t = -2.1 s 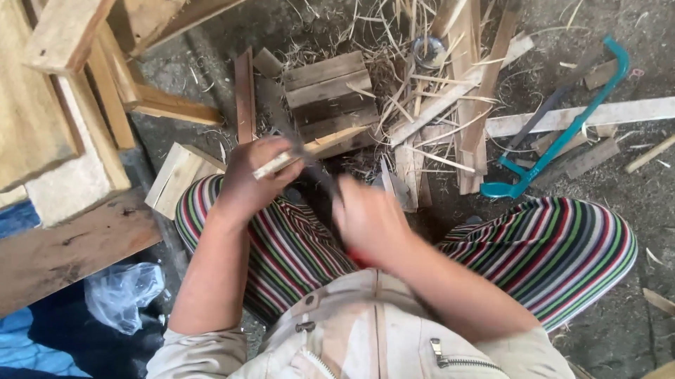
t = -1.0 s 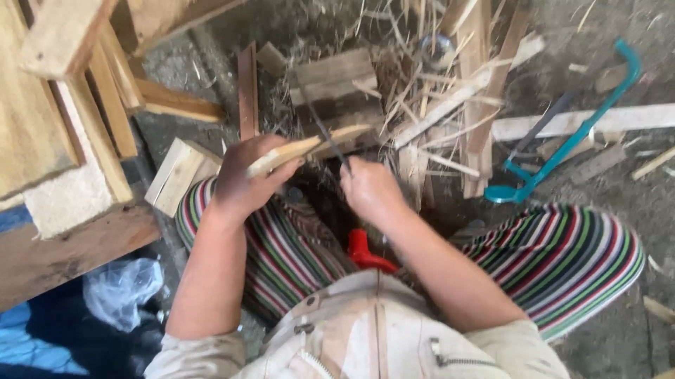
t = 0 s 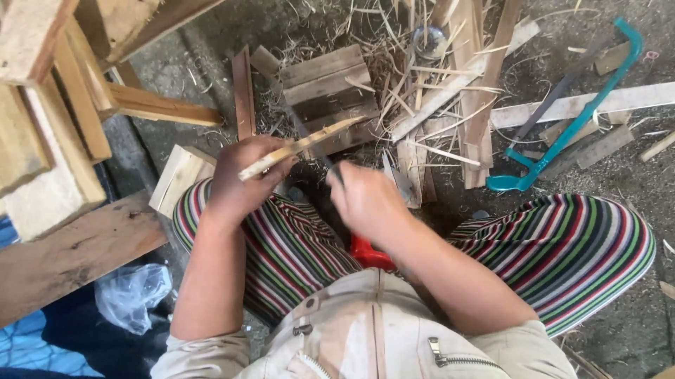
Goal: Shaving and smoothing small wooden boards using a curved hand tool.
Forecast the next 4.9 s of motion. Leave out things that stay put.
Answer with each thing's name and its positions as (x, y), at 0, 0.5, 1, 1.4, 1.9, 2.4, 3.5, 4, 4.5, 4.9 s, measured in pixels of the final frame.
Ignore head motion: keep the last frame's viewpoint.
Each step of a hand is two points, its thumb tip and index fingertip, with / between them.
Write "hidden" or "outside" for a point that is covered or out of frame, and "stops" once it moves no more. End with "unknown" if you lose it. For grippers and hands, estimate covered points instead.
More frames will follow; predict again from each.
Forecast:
tapered light wooden board: (301, 145) (293, 140) (289, 144) (289, 146) (296, 143) (295, 138) (293, 94) (239, 80) (269, 88) (310, 98)
curved billhook knife with wooden handle: (340, 179) (378, 167) (357, 173) (356, 166) (354, 165) (362, 168) (377, 171) (391, 171) (412, 180) (427, 196)
left hand: (291, 160)/(286, 152) (282, 156)/(275, 147) (279, 156)/(276, 148) (279, 155)/(274, 150) (280, 152)/(277, 148) (282, 149)/(276, 140) (278, 100)/(270, 78) (264, 102)/(261, 81) (273, 103)/(273, 96) (294, 96)/(296, 88)
right hand: (331, 181)/(341, 185) (368, 161)/(374, 166) (347, 164)/(351, 170) (345, 160)/(352, 168) (349, 173)/(354, 172) (355, 170)/(360, 169) (365, 162)/(372, 165) (383, 155)/(385, 151) (390, 141)/(381, 136) (410, 159)/(413, 164)

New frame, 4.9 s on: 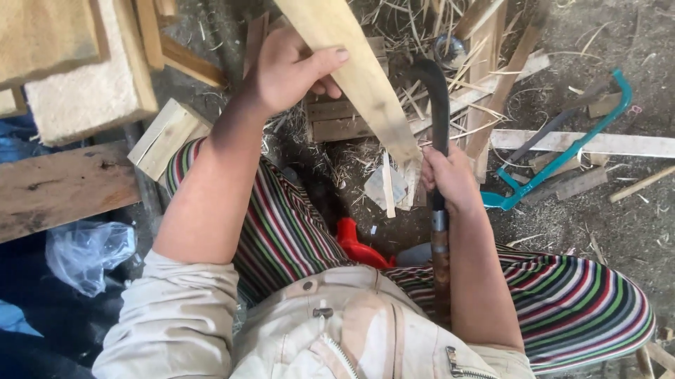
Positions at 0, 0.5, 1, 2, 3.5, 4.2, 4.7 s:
tapered light wooden board: (353, 63) (350, 94) (326, 168) (368, 103) (338, 126) (334, 132) (337, 134)
curved billhook knife with wooden handle: (439, 189) (447, 200) (459, 185) (466, 192) (381, 173) (386, 170) (380, 171)
left hand: (339, 57)/(340, 51) (350, 114)/(388, 101) (380, 145)/(382, 142) (368, 104)/(356, 92) (355, 138)/(339, 141) (344, 152)/(330, 137) (346, 148)/(326, 139)
right hand: (428, 151)/(430, 156) (436, 165)/(430, 143) (448, 156)/(451, 113) (463, 154)/(443, 180) (374, 163)/(375, 167) (377, 160)/(377, 165) (371, 166)/(370, 166)

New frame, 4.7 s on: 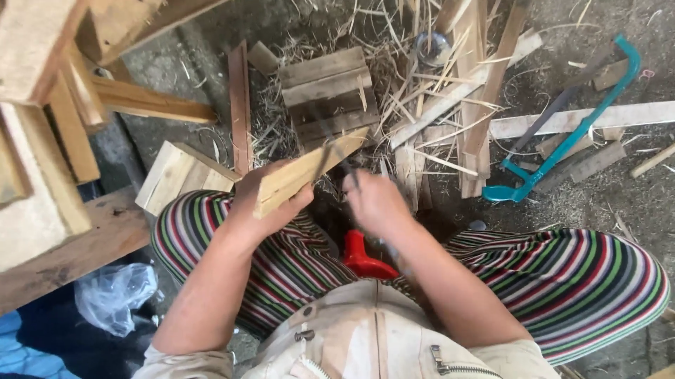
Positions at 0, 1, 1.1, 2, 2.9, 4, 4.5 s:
tapered light wooden board: (309, 171) (291, 146) (291, 149) (348, 137) hidden (317, 239) (276, 158)
curved billhook knife with wooden handle: (362, 195) (387, 190) (385, 185) (375, 198) (392, 253) (371, 215) (378, 200)
left hand: (318, 184)/(301, 174) (293, 158)/(284, 146) (295, 161)/(293, 145) (328, 155)/(324, 158) (349, 179)/(313, 146) (311, 302)/(325, 292) (270, 183)/(269, 142)
right hand: (352, 191)/(352, 190) (374, 175)/(371, 179) (372, 174)/(366, 183) (355, 191)/(362, 135) (364, 189)/(361, 193) (348, 196)/(351, 191) (360, 185)/(356, 171)

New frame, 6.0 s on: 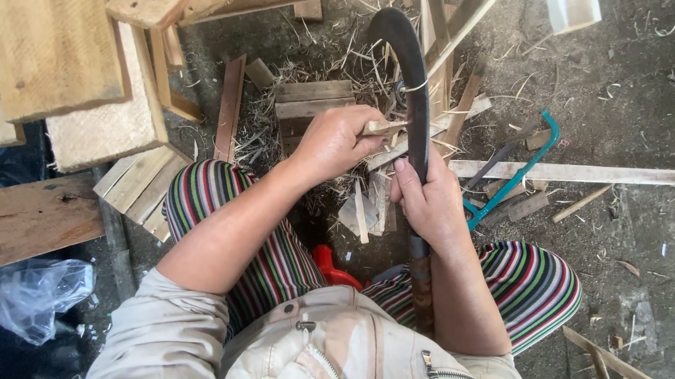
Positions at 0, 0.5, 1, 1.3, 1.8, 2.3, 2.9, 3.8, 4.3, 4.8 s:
tapered light wooden board: (384, 127) (387, 124) (354, 114) (356, 121) (357, 128) (351, 126) (345, 126) (336, 119) stops
curved billhook knife with wooden handle: (419, 184) (420, 179) (396, 193) (396, 181) (405, 185) (410, 188) (403, 185) (386, 186) (375, 184) (371, 178)
left hand: (379, 138)/(384, 134) (363, 137)/(359, 134) (343, 126)/(326, 125) (347, 133)/(333, 130) (346, 134)/(338, 130) (344, 135)/(332, 129) (334, 133)/(324, 130) stops
right hand: (398, 156)/(395, 185) (402, 153)/(399, 170) (382, 169)/(375, 165) (384, 167)/(371, 165) (387, 176)/(381, 170) (395, 179)/(386, 170) (392, 166)/(385, 172) (370, 163)/(367, 178) (362, 164)/(359, 167) (363, 166)/(362, 169)

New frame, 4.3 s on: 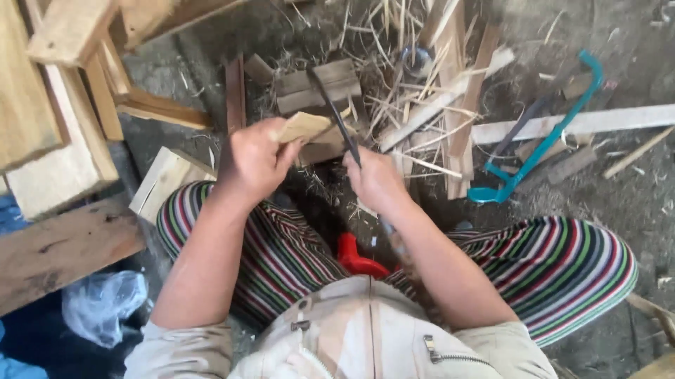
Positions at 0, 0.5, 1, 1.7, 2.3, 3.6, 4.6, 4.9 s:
curved billhook knife with wooden handle: (367, 181) (364, 174) (363, 175) (360, 171) (373, 176) (377, 171) (360, 174) (356, 173)
left hand: (304, 140)/(289, 138) (303, 137)/(291, 141) (298, 134)/(291, 137) (289, 133)/(276, 122) (294, 134)/(279, 120) (288, 135)/(271, 132) (284, 133)/(261, 148) (283, 133)/(267, 137)
right hand: (350, 162)/(348, 165) (354, 163)/(354, 166) (352, 165)/(356, 171) (350, 162)/(351, 165) (360, 154)/(354, 164) (358, 152)/(362, 157) (342, 164)/(346, 170) (346, 160)/(350, 164)

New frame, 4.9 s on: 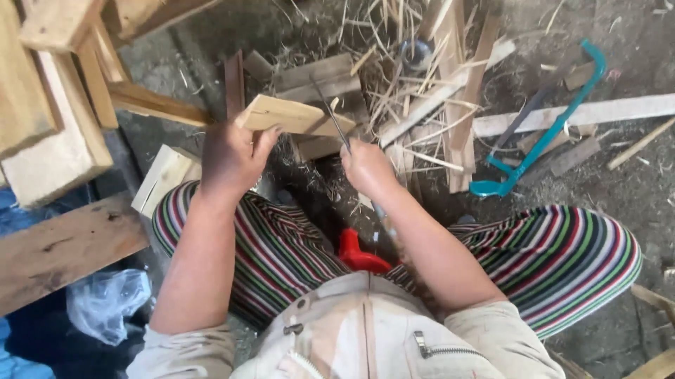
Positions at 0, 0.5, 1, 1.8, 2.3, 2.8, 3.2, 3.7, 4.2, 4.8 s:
tapered light wooden board: (294, 117) (301, 116) (297, 121) (294, 113) (290, 132) (286, 130) (290, 123) (275, 162) (289, 158) (297, 149)
curved billhook knife with wooden handle: (356, 166) (397, 167) (368, 172) (359, 167) (333, 171) (350, 166) (343, 163) (388, 173) (351, 177) (345, 175)
left hand: (278, 127)/(263, 131) (287, 124)/(281, 124) (284, 131)/(274, 125) (276, 124)/(262, 125) (285, 140)/(274, 145) (286, 145)/(272, 138) (304, 137)/(286, 131) (280, 178)/(268, 166) (281, 164)/(292, 155) (280, 159)/(278, 153)
right hand: (346, 154)/(350, 158) (379, 150)/(371, 157) (352, 157)/(349, 166) (348, 157)/(352, 161) (330, 171)/(334, 158) (344, 165)/(347, 165) (340, 161)/(343, 157) (380, 157)/(382, 156) (346, 174)/(350, 170) (342, 179)/(346, 178)

